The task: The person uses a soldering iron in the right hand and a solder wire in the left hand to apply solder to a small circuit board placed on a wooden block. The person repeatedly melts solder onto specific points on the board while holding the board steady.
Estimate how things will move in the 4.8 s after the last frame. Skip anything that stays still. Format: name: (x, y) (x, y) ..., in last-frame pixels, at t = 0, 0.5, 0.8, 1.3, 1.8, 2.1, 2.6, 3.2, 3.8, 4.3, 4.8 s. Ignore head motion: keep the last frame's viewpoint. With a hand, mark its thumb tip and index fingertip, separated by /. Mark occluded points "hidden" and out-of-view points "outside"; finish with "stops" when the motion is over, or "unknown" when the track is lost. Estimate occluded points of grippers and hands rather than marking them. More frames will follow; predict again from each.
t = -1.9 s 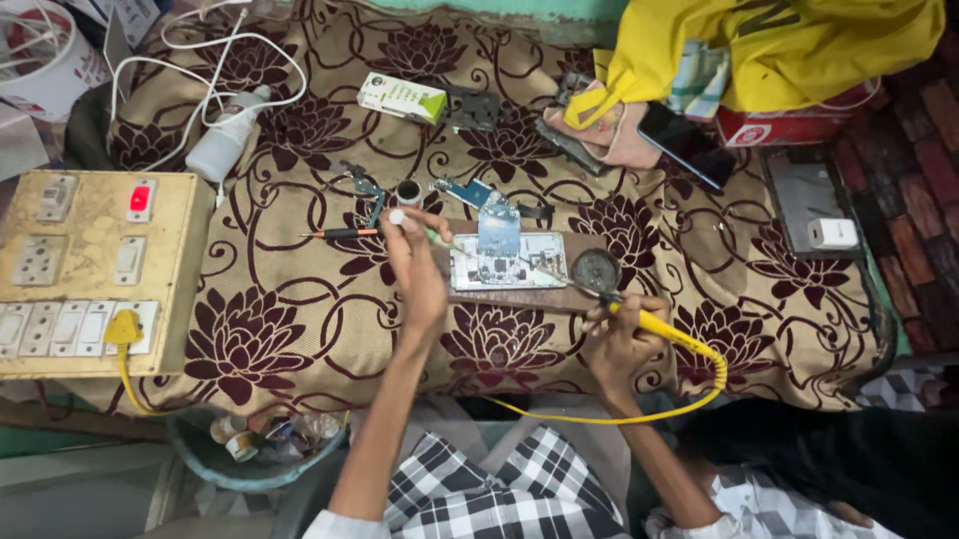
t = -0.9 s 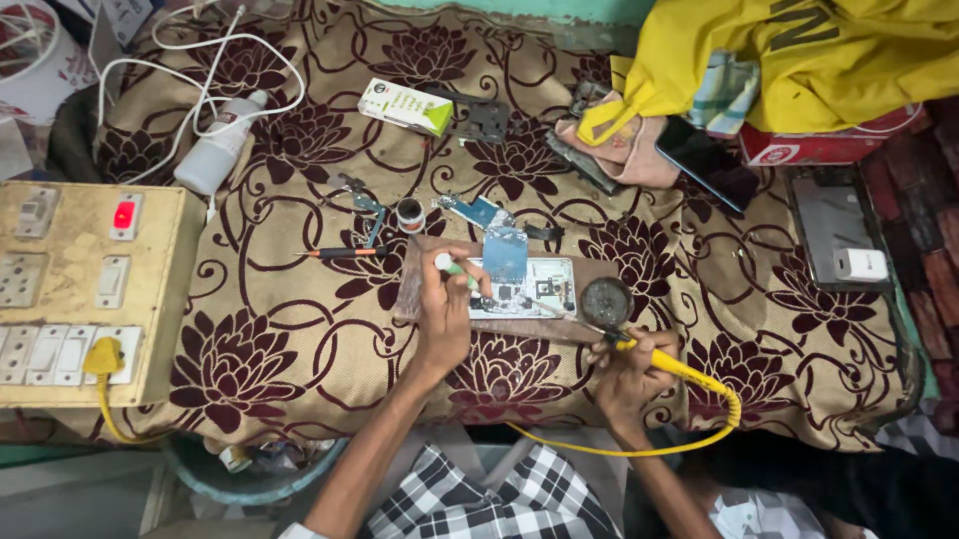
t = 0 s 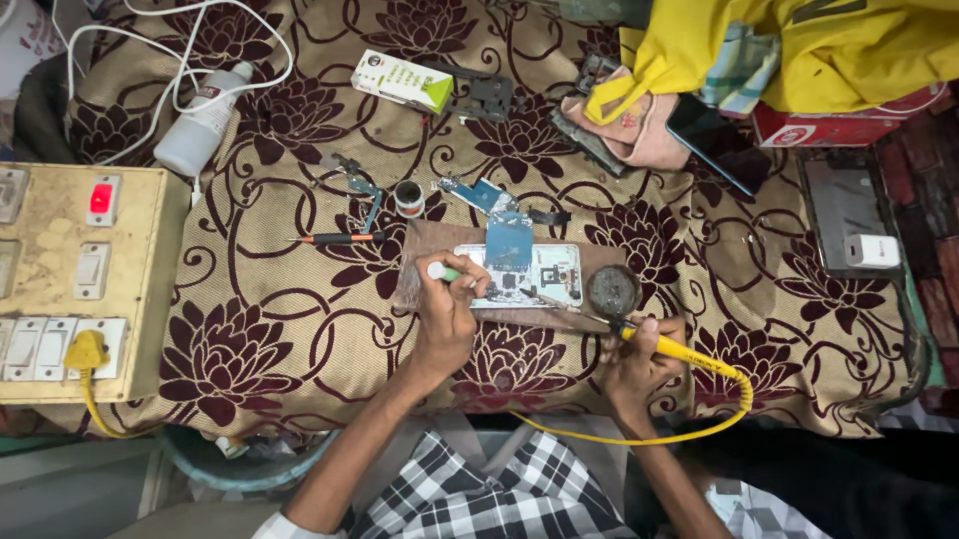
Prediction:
yellow soldering iron: (644, 338) (643, 342) (643, 344) (643, 345) (641, 343) (646, 340) (641, 329) (606, 253) (584, 208) (624, 260) (650, 332)
thin green-handled tool with white cap: (453, 277) (454, 280) (452, 281) (454, 283) (453, 277) (456, 280) (463, 286) (471, 289) (470, 289) (462, 287) (454, 280)
left hand: (461, 275)/(463, 271) (466, 278)/(462, 275) (461, 280)/(463, 275) (464, 278)/(464, 278) (460, 277)/(462, 274) (465, 276)/(465, 277) (477, 278)/(469, 281) (475, 295)/(474, 286) (474, 290)/(473, 285) (471, 288)/(468, 283) (464, 279)/(466, 273)
right hand: (650, 324)/(642, 331) (651, 323)/(643, 331) (651, 329)/(639, 335) (650, 330)/(644, 332) (644, 331)/(638, 332) (653, 327)/(647, 332) (643, 310)/(641, 318) (587, 236)/(604, 261) (569, 215)/(560, 200) (624, 237)/(610, 261) (662, 316)/(650, 326)

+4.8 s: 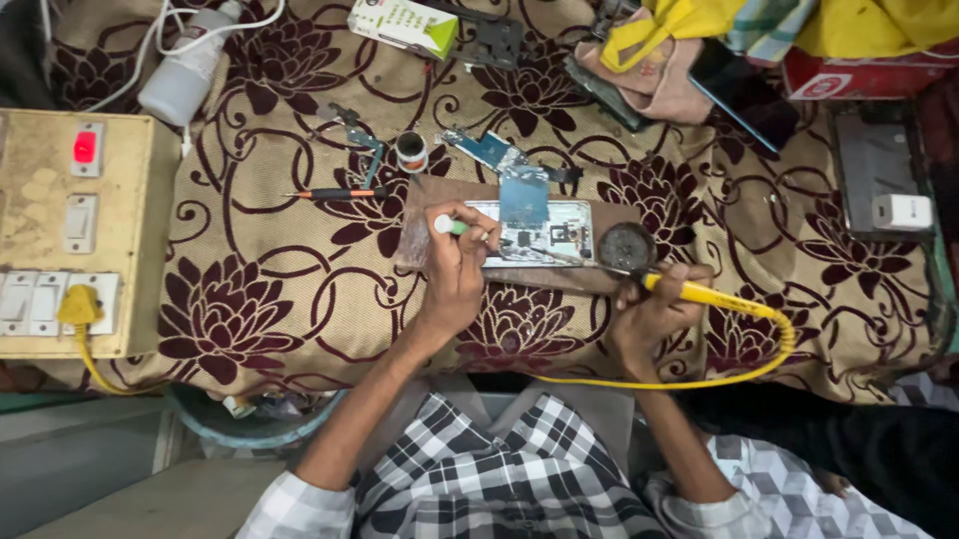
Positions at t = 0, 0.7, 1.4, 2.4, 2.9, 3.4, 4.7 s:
yellow soldering iron: (667, 286) (666, 293) (669, 291) (661, 279) (640, 296) (669, 290) (665, 295)
thin green-handled tool with white cap: (460, 229) (462, 233) (463, 231) (461, 227) (459, 227) (459, 228) (485, 229)
left hand: (471, 228)/(473, 222) (473, 228)/(472, 227) (474, 227)/(473, 227) (473, 223)/(470, 225) (476, 219)/(469, 222) (457, 225)/(466, 221) (493, 232)/(494, 226)
right hand: (682, 268)/(667, 279) (685, 274)/(674, 280) (684, 272)/(666, 281) (665, 261)/(657, 273) (646, 280)/(633, 289) (679, 299)/(682, 275) (671, 285)/(672, 286)

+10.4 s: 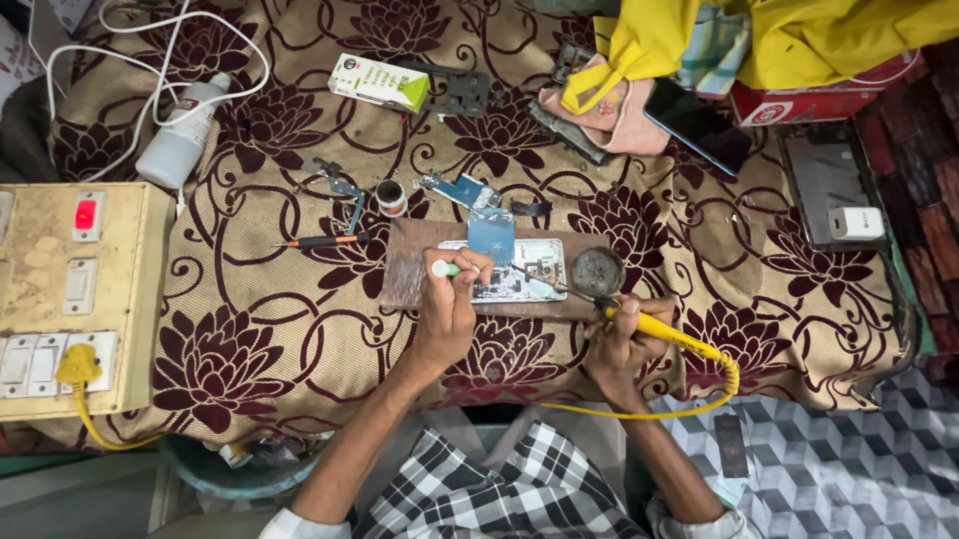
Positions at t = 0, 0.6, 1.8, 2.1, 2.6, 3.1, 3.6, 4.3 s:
left hand: (468, 268)/(465, 266) (470, 267)/(467, 268) (467, 269)/(466, 265) (464, 266)/(463, 267) (444, 260)/(461, 258) (454, 264)/(461, 262) (460, 262)/(463, 265) (464, 260)/(464, 260)

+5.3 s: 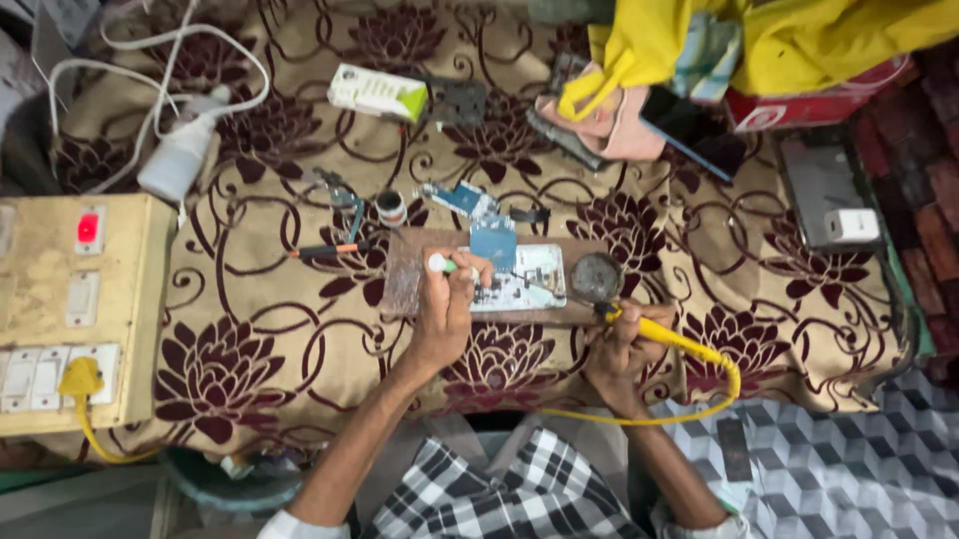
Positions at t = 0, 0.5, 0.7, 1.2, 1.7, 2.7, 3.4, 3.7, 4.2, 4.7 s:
thin green-handled tool with white cap: (453, 266) (450, 269) (452, 270) (453, 268) (451, 271) (451, 271) (463, 288) (451, 279) stops

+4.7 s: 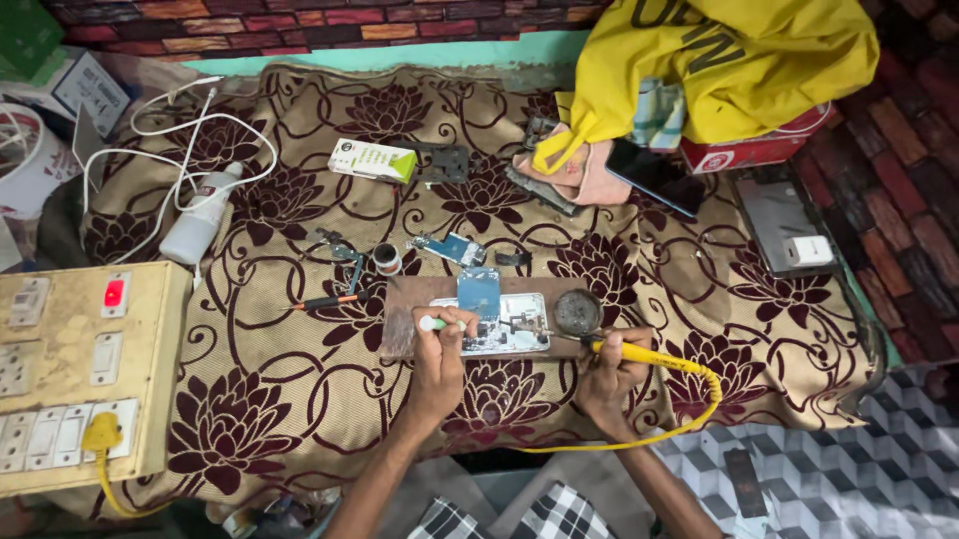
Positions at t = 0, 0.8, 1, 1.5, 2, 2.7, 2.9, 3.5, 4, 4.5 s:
yellow soldering iron: (611, 349) (609, 344) (606, 346) (609, 347) (612, 345) (619, 332) (621, 326) (610, 345) stops
right hand: (616, 339)/(615, 339) (609, 334)/(609, 338) (608, 335)/(610, 339) (611, 333)/(611, 337) (614, 334)/(613, 338) (612, 330)/(619, 324) (616, 328)/(620, 320) (610, 332)/(615, 336) stops

